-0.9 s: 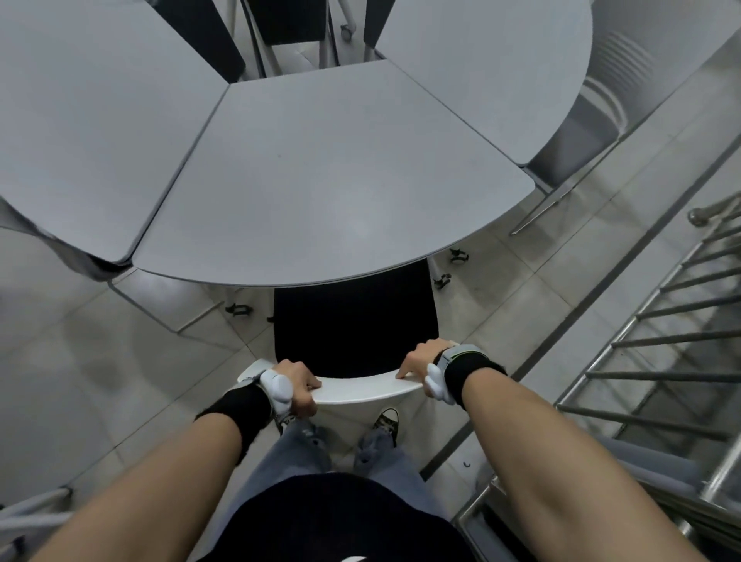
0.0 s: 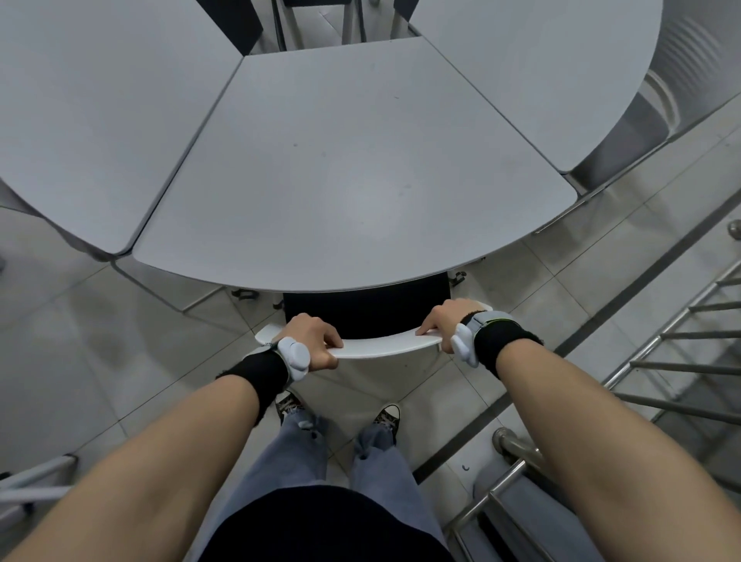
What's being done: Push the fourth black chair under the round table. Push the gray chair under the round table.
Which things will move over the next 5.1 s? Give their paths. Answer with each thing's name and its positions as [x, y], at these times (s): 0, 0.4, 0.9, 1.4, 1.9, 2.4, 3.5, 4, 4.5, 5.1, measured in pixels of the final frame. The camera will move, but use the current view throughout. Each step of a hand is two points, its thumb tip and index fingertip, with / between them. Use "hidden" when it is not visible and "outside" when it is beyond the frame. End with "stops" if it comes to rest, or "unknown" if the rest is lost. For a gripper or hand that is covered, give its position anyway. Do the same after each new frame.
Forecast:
black chair with white backrest: [367, 321] [375, 317] [381, 317] [417, 315] stops
gray chair: [646, 119] [646, 119] [646, 119] [646, 119] [646, 119] [646, 119] [646, 119] [636, 84] [617, 99] [605, 112]
left hand: [333, 359]/[340, 345] [329, 340]/[330, 329] [331, 359]/[351, 337] [513, 268]/[509, 265] [660, 213]/[647, 187] outside outside outside outside outside
right hand: [450, 344]/[416, 333] [444, 325]/[415, 319] [449, 338]/[423, 325] [581, 259]/[573, 251] outside outside outside outside outside outside

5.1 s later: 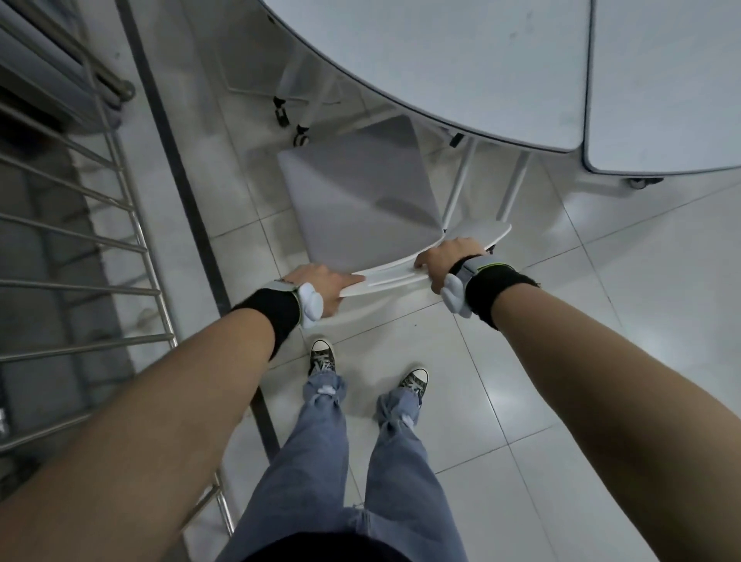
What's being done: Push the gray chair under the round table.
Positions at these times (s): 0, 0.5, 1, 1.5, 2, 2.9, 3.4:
gray chair: [373, 222] [370, 219] [358, 218] [359, 190] [350, 173] [336, 159] [340, 152]
left hand: [339, 297]/[366, 276] [317, 288]/[345, 271] [258, 257]/[302, 251] [248, 202]/[289, 199] [244, 125]/[287, 131] [241, 65]/[281, 78] [242, 67]/[278, 82]
right hand: [435, 280]/[418, 263] [417, 288]/[417, 282] [362, 295]/[365, 285] [338, 249]/[344, 240] [321, 170]/[336, 172] [313, 124]/[317, 120] [303, 115]/[318, 126]

